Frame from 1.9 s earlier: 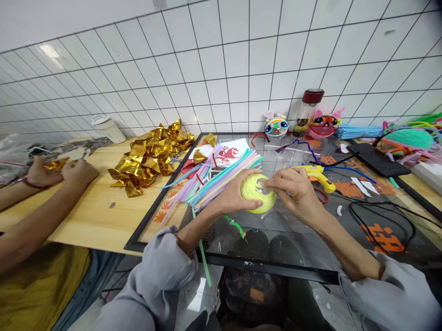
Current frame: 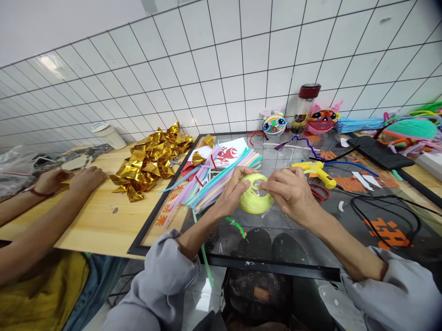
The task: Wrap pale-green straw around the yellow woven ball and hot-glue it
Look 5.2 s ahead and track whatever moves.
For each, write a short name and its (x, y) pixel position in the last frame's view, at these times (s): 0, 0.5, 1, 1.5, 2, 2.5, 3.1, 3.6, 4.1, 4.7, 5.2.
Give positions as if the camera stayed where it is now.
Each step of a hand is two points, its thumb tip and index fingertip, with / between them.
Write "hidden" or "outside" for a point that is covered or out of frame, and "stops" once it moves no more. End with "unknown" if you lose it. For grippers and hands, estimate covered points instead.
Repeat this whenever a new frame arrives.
left hand: (249, 181)/(252, 175) (252, 183)/(248, 176) (247, 182)/(248, 176) (246, 187)/(253, 180) (246, 186)/(256, 182) (244, 188)/(252, 184) (246, 185)/(252, 184) (246, 185)/(253, 184) (246, 185)/(249, 180) stops
right hand: (267, 186)/(256, 188) (267, 186)/(256, 190) (267, 185)/(256, 189) (268, 184)/(256, 188) (269, 185)/(256, 188) (268, 185)/(257, 188) (268, 186)/(259, 189) (266, 188)/(259, 192) (261, 194)/(260, 194) (260, 195)/(259, 198) (265, 193)/(258, 196)

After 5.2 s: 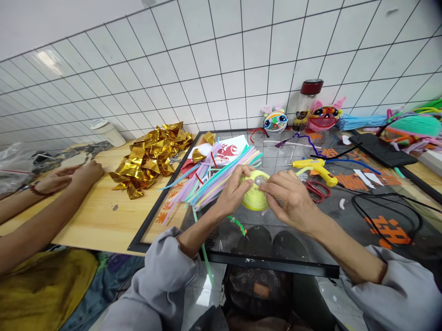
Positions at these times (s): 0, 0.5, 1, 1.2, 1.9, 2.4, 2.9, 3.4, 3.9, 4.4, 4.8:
left hand: (251, 181)/(248, 178) (254, 186)/(249, 179) (252, 178)/(249, 178) (253, 175)/(249, 179) (264, 189)/(260, 171) (262, 205)/(259, 175) (262, 202)/(253, 178) (262, 201)/(255, 179) (263, 201)/(254, 178) (259, 203)/(256, 183) (258, 205)/(262, 186)
right hand: (266, 190)/(259, 194) (266, 190)/(259, 194) (266, 190)/(259, 192) (264, 190)/(258, 192) (272, 185)/(264, 186) (270, 186)/(261, 186) (270, 183)/(262, 183) (266, 189)/(262, 185) (268, 186)/(261, 185) (269, 189)/(261, 187) (272, 189)/(260, 189)

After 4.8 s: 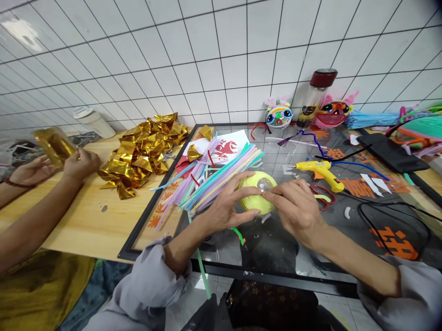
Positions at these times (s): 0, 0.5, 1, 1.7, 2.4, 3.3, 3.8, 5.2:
left hand: (259, 213)/(263, 195) (259, 212)/(264, 196) (259, 212)/(263, 197) (260, 212)/(263, 195) (260, 213)/(264, 198) (264, 218)/(263, 196) (265, 222)/(266, 198) (266, 223)/(268, 197)
right hand: (275, 198)/(261, 198) (274, 200)/(262, 199) (274, 188)/(258, 182) (273, 206)/(272, 167) (270, 201)/(264, 167) (265, 214)/(257, 176) (275, 194)/(269, 166) (274, 193)/(265, 167)

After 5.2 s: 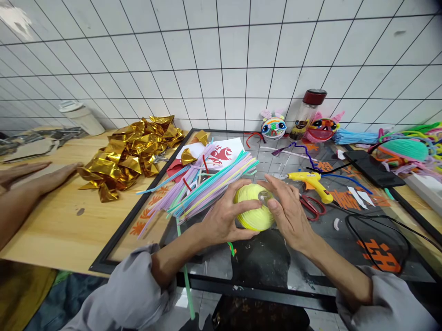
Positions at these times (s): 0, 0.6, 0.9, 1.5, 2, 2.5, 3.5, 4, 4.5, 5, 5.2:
pale-green straw: hidden (277, 209) (278, 209) (279, 209) (270, 197) (261, 187) stops
left hand: (258, 232)/(262, 206) (257, 231)/(260, 202) (256, 231)/(260, 203) (256, 231)/(260, 202) (256, 231)/(261, 204) (252, 225)/(252, 194) (251, 228)/(253, 192) (251, 227)/(252, 196) stops
right hand: (268, 201)/(260, 175) (284, 192)/(277, 170) (273, 202)/(268, 176) (284, 192)/(280, 167) (269, 204)/(261, 175) (268, 201)/(261, 201) (273, 198)/(260, 203) stops

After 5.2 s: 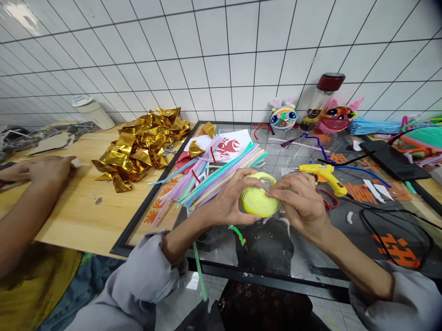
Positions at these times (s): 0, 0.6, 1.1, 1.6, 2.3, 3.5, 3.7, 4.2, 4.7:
pale-green straw: (269, 177) (267, 176) (268, 176) (269, 176) (267, 177) (268, 177) (269, 177) (278, 189) (276, 187)
right hand: (283, 193)/(267, 197) (279, 194)/(265, 196) (275, 195)/(266, 196) (276, 194)/(267, 196) (272, 195)/(264, 195) (276, 197)/(256, 192) (276, 198)/(260, 193) (283, 192)/(279, 184) (283, 194)/(277, 193)

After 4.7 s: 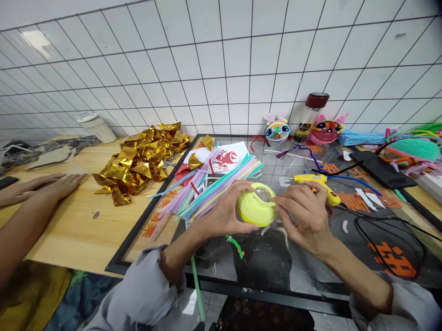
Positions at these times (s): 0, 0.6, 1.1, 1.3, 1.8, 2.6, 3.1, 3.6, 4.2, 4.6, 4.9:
yellow woven ball: (257, 205) (252, 203) (251, 202) (254, 204) (262, 197) (256, 199) stops
pale-green straw: (271, 198) (284, 182) (283, 183) (290, 191) (294, 184) (284, 177) (284, 179) (285, 184) (282, 181) (285, 181) (286, 184)
yellow hot glue gun: (318, 183) (318, 183) (318, 183) (318, 183) (315, 182) (289, 174) (286, 173) (287, 176) stops
left hand: (258, 229)/(255, 192) (249, 222)/(247, 188) (249, 219)/(247, 187) (253, 225)/(250, 190) (266, 217)/(258, 181) (260, 217)/(256, 182) (258, 220)/(255, 183) stops
right hand: (278, 204)/(273, 203) (320, 172)/(324, 162) (301, 201)/(302, 195) (273, 212)/(270, 200) (308, 185)/(322, 186) (286, 185)/(293, 181) (285, 184)/(291, 178) (289, 189)/(294, 185) stops

